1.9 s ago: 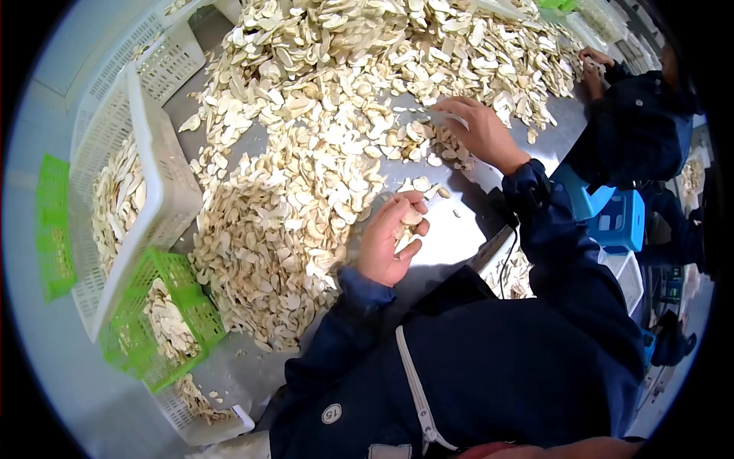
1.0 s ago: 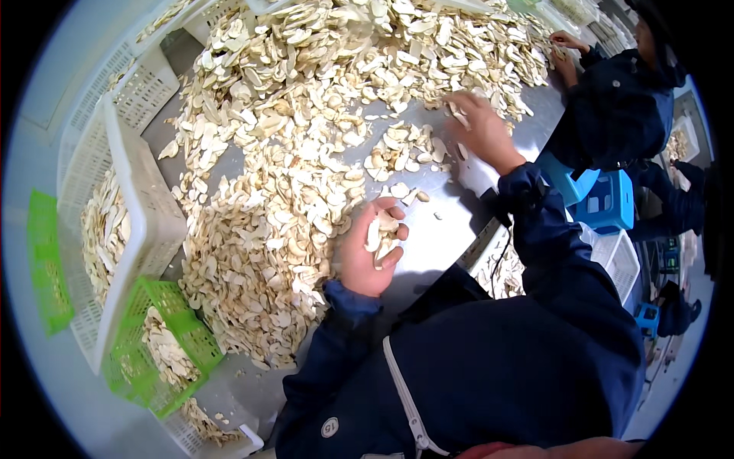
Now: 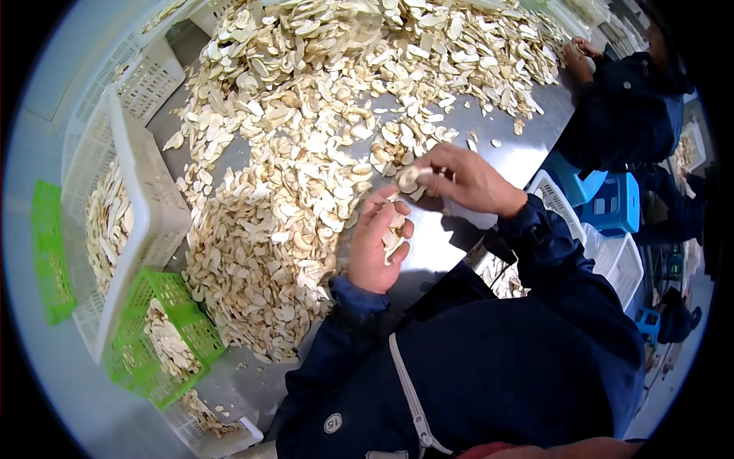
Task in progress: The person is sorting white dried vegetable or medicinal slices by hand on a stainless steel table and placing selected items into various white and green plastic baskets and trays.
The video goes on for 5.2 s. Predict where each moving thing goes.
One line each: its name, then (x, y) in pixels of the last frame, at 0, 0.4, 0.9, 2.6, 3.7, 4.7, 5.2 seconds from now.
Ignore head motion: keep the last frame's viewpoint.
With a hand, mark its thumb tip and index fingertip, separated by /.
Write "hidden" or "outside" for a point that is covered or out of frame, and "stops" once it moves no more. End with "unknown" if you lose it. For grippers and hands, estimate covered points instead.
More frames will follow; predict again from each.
small curved dried slice: (411, 177) (402, 190) hidden hidden hidden hidden hidden
left hand: (388, 204)/(396, 192) (394, 207)/(392, 198) (365, 196)/(396, 194) unknown
right hand: (425, 180)/(417, 166) (410, 199)/(402, 178) (404, 163)/(390, 154) (410, 151)/(407, 142) (395, 144)/(391, 138) (448, 162)/(446, 134) (413, 141)/(409, 129)

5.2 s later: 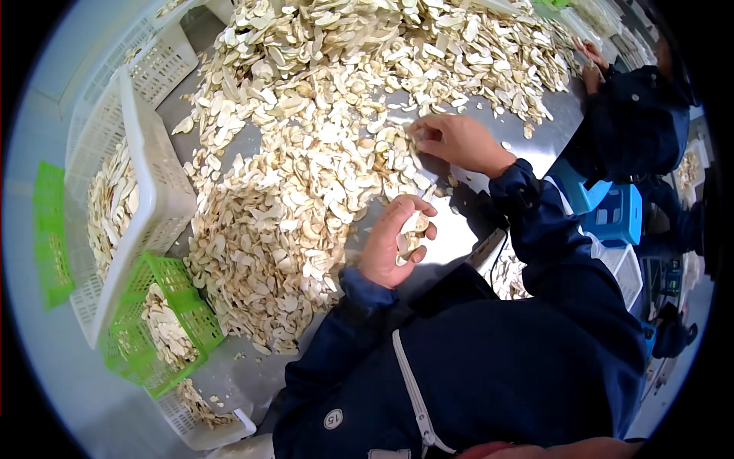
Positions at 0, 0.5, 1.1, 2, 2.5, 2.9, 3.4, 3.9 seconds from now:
handful of white dried slices: (412, 234) (411, 233) (411, 231) (410, 230) (412, 232) (412, 235) (427, 240) (437, 193)
left hand: (403, 199)/(420, 207) (398, 196)/(421, 207) (399, 195)/(420, 207) (396, 195)/(419, 201) (404, 198)/(421, 203) (405, 201)/(421, 208) (444, 238)/(445, 211) (438, 175)/(453, 167)
right hand: (425, 139)/(421, 127) (400, 149)/(397, 130) (393, 151)/(393, 138) (397, 166)/(375, 160) (388, 162)/(375, 147) (386, 155)/(377, 146) (429, 149)/(428, 146) (298, 219)/(292, 216)

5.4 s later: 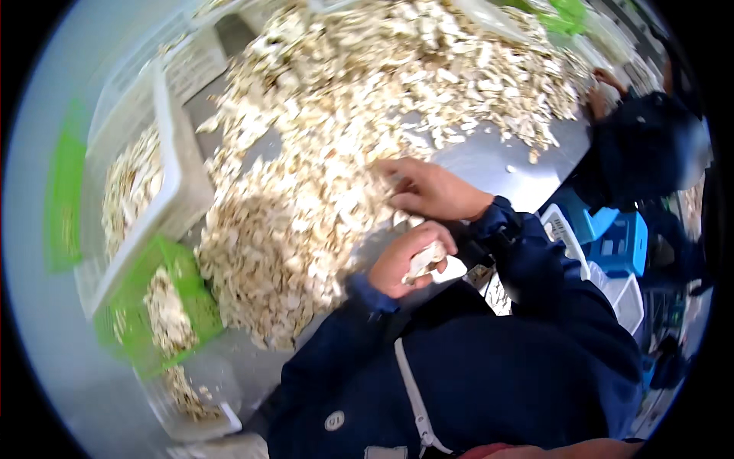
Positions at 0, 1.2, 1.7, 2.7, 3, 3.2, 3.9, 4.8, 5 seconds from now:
handful of white dried slices: (424, 260) (407, 247) (406, 246) (412, 247) (413, 249) (414, 249) (408, 243) (414, 245) (413, 246)
left hand: (430, 231)/(443, 244) (402, 218)/(418, 221) (401, 215)/(416, 219) (404, 213)/(426, 220) (408, 214)/(428, 224) (408, 213)/(428, 225) (392, 207)/(423, 212) (400, 210)/(431, 214) (399, 211)/(429, 215)
right hand: (399, 199)/(383, 166) (448, 158)/(439, 140) (461, 173)/(459, 161) (407, 174)/(403, 163) (439, 161)/(432, 148) (418, 170)/(406, 157) (432, 180)/(418, 175) (410, 202)/(405, 194) (429, 172)/(429, 161)

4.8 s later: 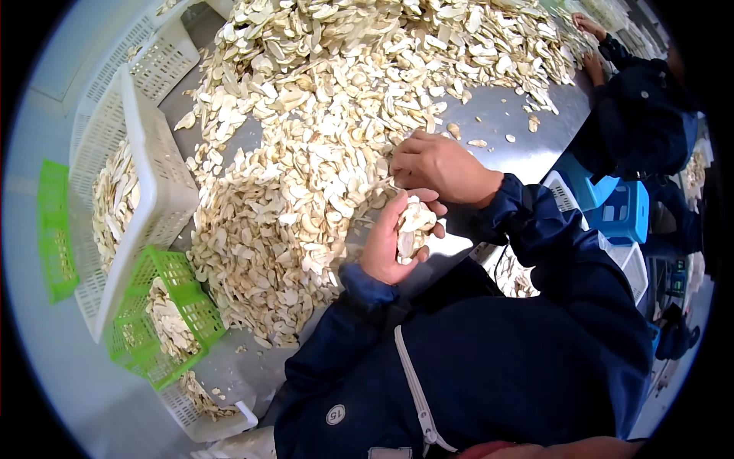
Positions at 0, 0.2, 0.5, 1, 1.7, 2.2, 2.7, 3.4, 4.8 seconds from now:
handful of white dried slices: (414, 228) (413, 230) (411, 226) (412, 228) (413, 227) (408, 230) (410, 226) (379, 193) hidden
left hand: (397, 192)/(430, 194) (396, 193)/(429, 196) (385, 188)/(426, 187) (393, 191)/(426, 192) (397, 192)/(428, 191) (390, 194)/(421, 194) (390, 191)/(423, 190) (387, 188)/(377, 155) (356, 224)/(361, 215)
right hand: (407, 182)/(401, 174) (425, 149)/(425, 137) (432, 163)/(419, 151) (429, 118)/(421, 110) (448, 105)/(445, 96) (426, 96)/(407, 88) (409, 98)/(406, 87) (451, 105)/(433, 102) (386, 214)/(374, 213)

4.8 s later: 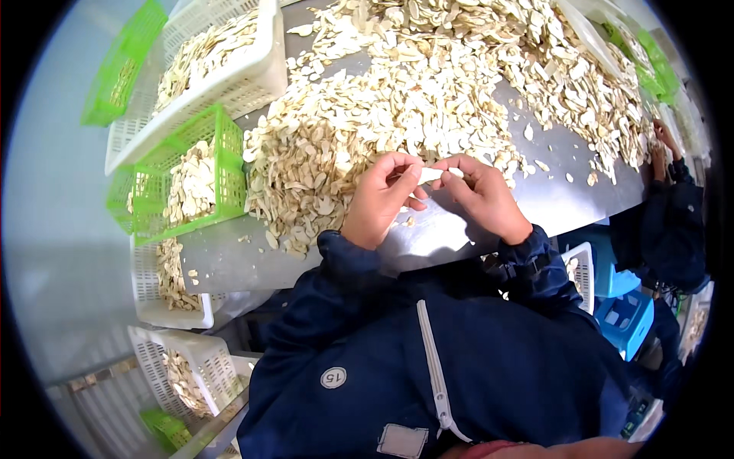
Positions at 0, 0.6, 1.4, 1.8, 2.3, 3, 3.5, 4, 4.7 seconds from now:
small bunch of brownish dried slices: hidden hidden (449, 185) (445, 191) (449, 198) (448, 196) (449, 199) (452, 201) (455, 204)
left hand: (417, 171)/(423, 168) (457, 155)/(477, 158) (445, 155)/(458, 176) (452, 160)/(468, 172) (463, 167)/(479, 176) (460, 166)/(475, 175) (460, 167)/(476, 178) (458, 165)/(478, 168) (467, 179)/(477, 183)
right hand: (444, 178)/(433, 174) (483, 164)/(473, 136) (514, 113)/(503, 91) (459, 117)/(447, 98) (552, 120)/(548, 103) (486, 129)/(486, 117) (482, 143)/(480, 120) (484, 130)/(483, 114) (528, 102)/(526, 84)

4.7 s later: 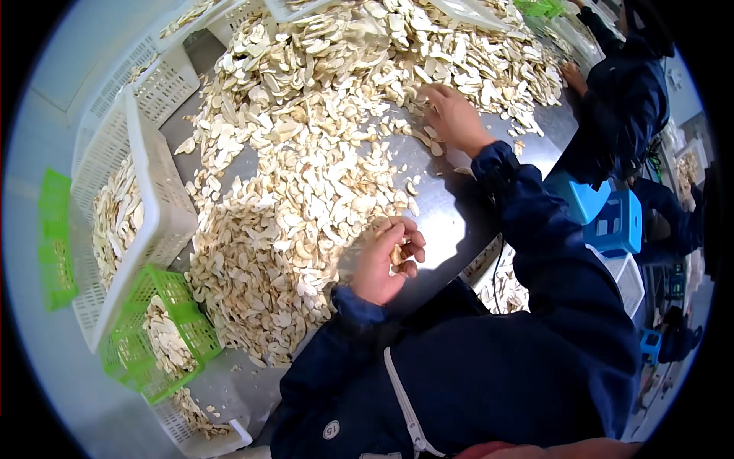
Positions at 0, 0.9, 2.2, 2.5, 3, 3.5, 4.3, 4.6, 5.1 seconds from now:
small bunch of brownish dried slices: (398, 255) hidden hidden hidden hidden hidden outside hidden hidden
oval white dried slice: hidden (409, 170) (415, 191) (417, 181) hidden hidden hidden hidden hidden
left hand: (399, 226)/(410, 224) (397, 219)/(415, 213) (402, 224)/(411, 239) (396, 222)/(408, 234) (381, 228)/(395, 239) (384, 235)/(403, 243) outside outside (582, 350)/(627, 345)
right hand: (428, 107)/(420, 90) (423, 169)/(417, 160) (427, 194)/(418, 184) (429, 178)/(425, 171) (458, 52)/(442, 48) (409, 220)/(387, 181) (384, 202)/(361, 176) (385, 211)/(364, 192) (379, 209)/(367, 201)

